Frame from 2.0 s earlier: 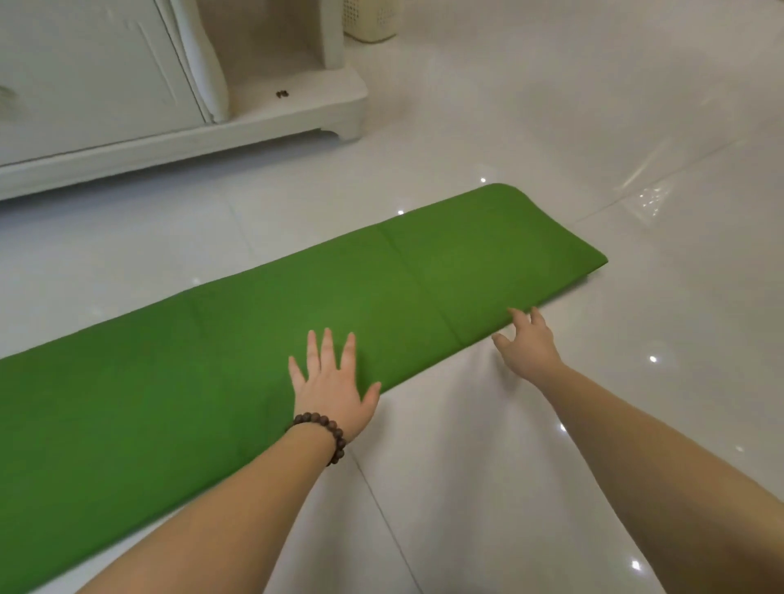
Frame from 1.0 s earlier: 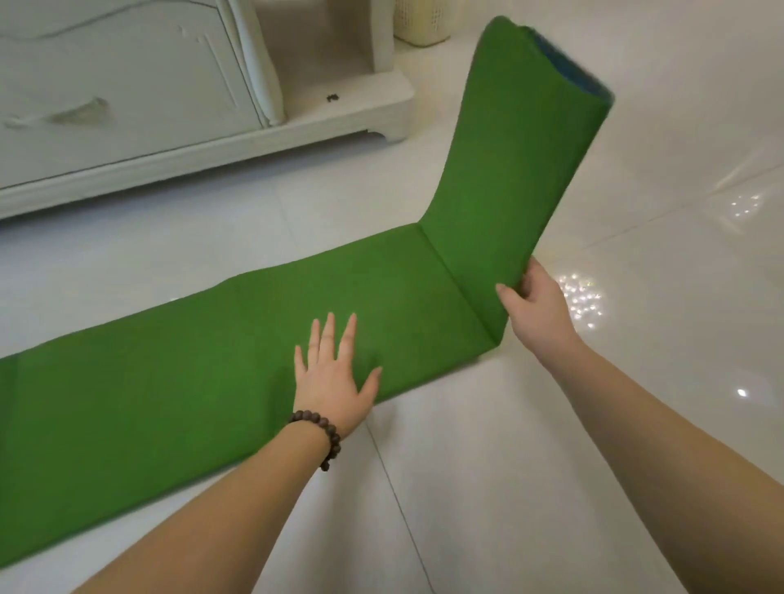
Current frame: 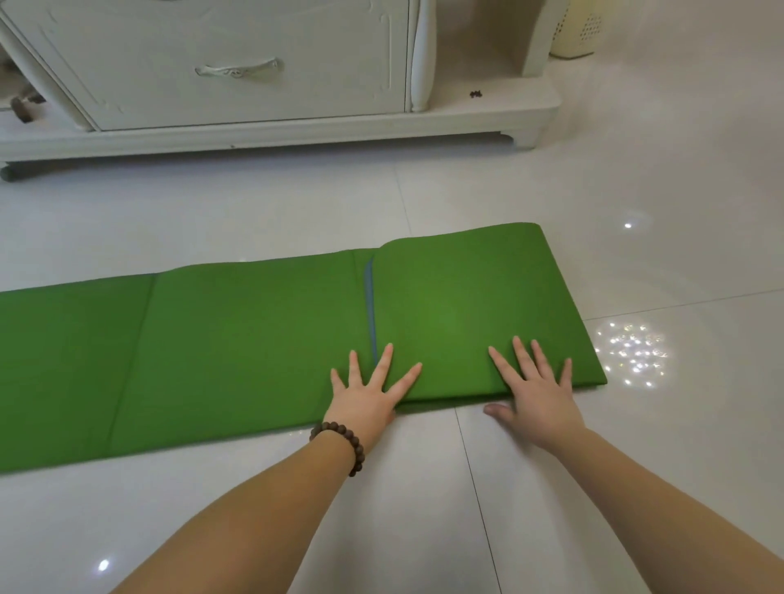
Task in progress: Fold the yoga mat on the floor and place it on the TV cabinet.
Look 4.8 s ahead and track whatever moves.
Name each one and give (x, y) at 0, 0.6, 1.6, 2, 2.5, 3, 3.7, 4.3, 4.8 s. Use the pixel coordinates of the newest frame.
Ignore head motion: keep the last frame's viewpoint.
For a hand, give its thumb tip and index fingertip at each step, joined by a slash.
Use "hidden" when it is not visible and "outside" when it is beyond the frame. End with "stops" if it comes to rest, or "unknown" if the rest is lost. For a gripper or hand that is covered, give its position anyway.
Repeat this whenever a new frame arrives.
green foldable yoga mat: (294, 349) (196, 314) outside outside outside (136, 309) (178, 309) (154, 315) (85, 270)
left hand: (387, 405)/(414, 358) (287, 311)/(357, 279) outside outside outside (199, 393)/(187, 333) (192, 403)/(180, 336) (153, 390)/(165, 337) (69, 308)/outside
right hand: (480, 399)/(494, 341) (498, 376)/(480, 317) outside (4, 484)/outside (108, 350)/(43, 332) (311, 355)/(273, 317) (339, 331)/(357, 324) (305, 363)/(274, 306) (142, 296)/(124, 235)

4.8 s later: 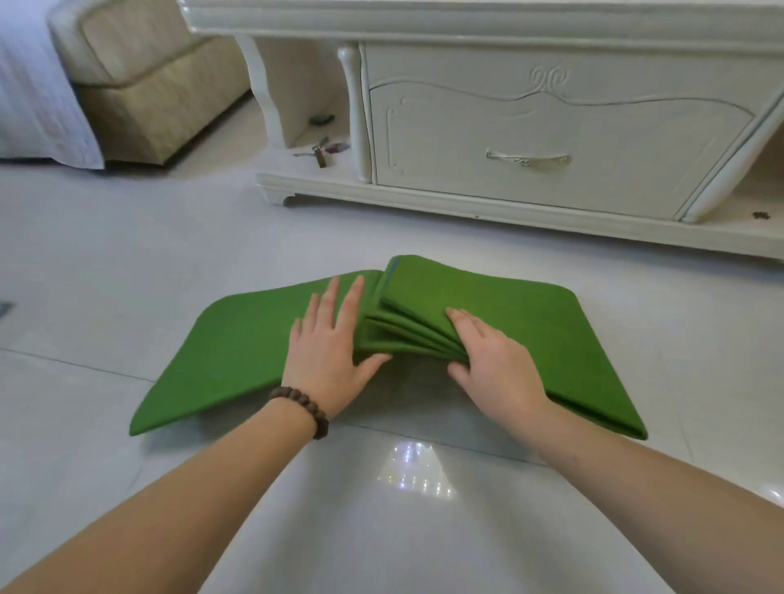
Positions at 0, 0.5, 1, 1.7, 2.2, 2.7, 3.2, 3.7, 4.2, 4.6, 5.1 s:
green foldable yoga mat: (410, 321) (533, 215) (612, 307) (611, 273) (550, 364) (554, 359) (505, 353) (494, 405) (503, 421) (489, 410) (492, 403)
left hand: (385, 350)/(355, 281) (508, 234)/(475, 186) (614, 254)/(670, 108) (559, 235)/(519, 166) (488, 323)/(464, 262) (484, 325)/(464, 281) (404, 379)/(423, 355) (444, 470)/(425, 423) (458, 414)/(427, 354) (453, 408)/(423, 355) (451, 402)/(423, 354)
right hand: (448, 358)/(450, 299) (565, 285)/(589, 226) (604, 293)/(666, 230) (668, 243)/(688, 130) (487, 323)/(501, 239) (666, 346)/(707, 295) (637, 425)/(620, 379) (644, 565)/(602, 488) (454, 380)/(455, 349) (395, 325)/(395, 307) (531, 337)/(549, 312)

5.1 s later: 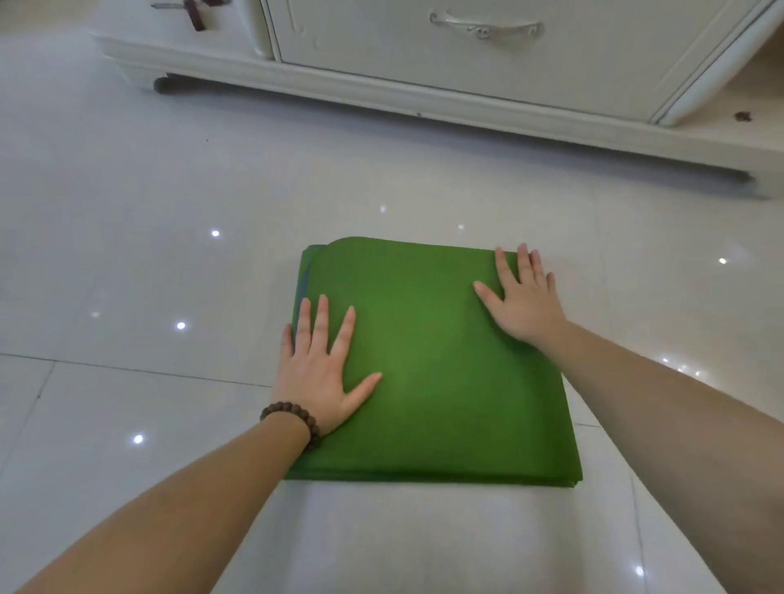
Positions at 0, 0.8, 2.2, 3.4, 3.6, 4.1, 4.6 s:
green foldable yoga mat: (429, 361) (429, 367) (525, 446) hidden hidden hidden hidden
left hand: (381, 368)/(350, 309) (378, 369)/(355, 311) (296, 469)/(168, 274) unknown
right hand: (476, 282)/(499, 249) (490, 418)/(496, 371) (753, 413)/outside unknown

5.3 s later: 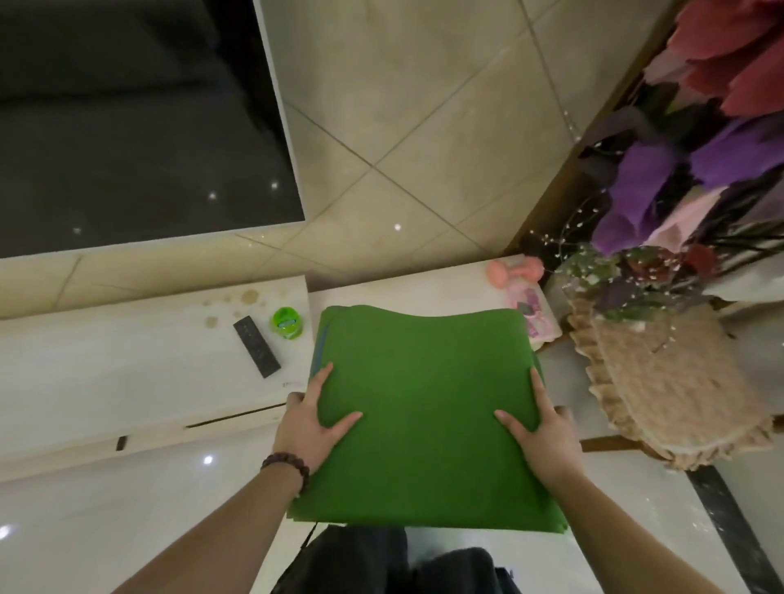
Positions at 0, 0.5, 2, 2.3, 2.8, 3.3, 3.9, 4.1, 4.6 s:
green foldable yoga mat: (429, 416) (420, 340) (389, 315) stops
left hand: (361, 408)/(328, 358) (381, 351)/(350, 326) (371, 340)/(349, 326) (371, 343)/(349, 328) (373, 344)/(348, 331) (372, 343)/(347, 330) (373, 343)/(349, 328) (373, 344)/(349, 327) (372, 327)/(342, 315)
right hand: (496, 407)/(536, 362) (461, 328)/(478, 296) (383, 347)/(384, 322) (379, 350)/(379, 327) (375, 306)/(377, 288) (396, 289)/(399, 272) (421, 328)/(429, 308) (421, 328)/(428, 308) (428, 305)/(429, 285)

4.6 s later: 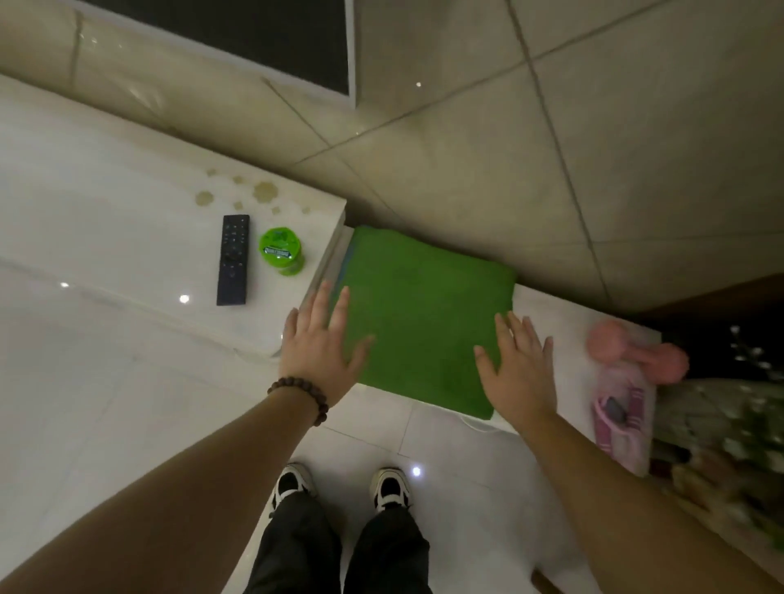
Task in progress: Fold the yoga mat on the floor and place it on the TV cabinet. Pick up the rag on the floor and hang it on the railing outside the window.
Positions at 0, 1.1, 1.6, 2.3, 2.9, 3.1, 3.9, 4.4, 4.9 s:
right hand: (479, 344)/(502, 312) outside outside outside outside outside outside unknown

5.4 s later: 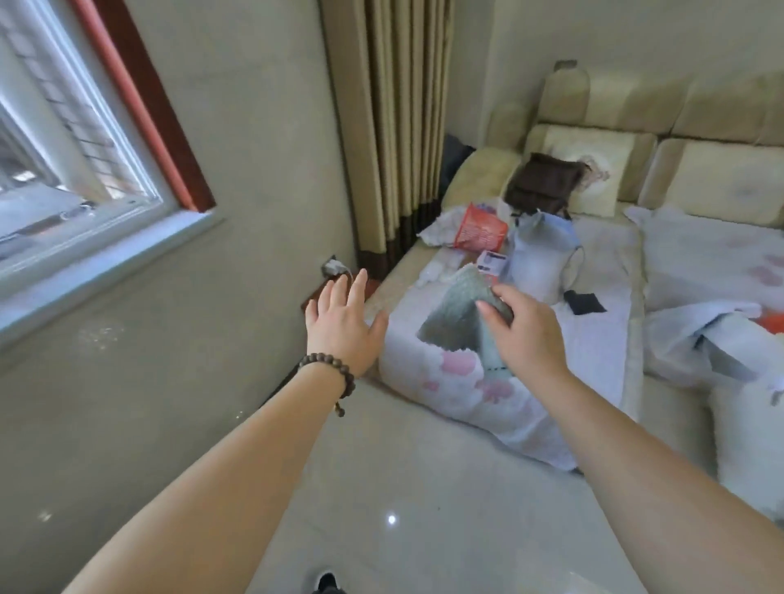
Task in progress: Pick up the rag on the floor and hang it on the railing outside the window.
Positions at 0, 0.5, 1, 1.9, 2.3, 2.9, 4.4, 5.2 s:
gray-blue rag: (466, 318) (202, 223) (108, 198) outside outside outside outside outside
left hand: (383, 307)/(360, 268) (123, 235)/(83, 204) (27, 203)/outside outside outside outside outside outside
right hand: (481, 303)/(485, 300) (205, 199)/(213, 198) (106, 176)/(106, 175) outside outside outside outside outside

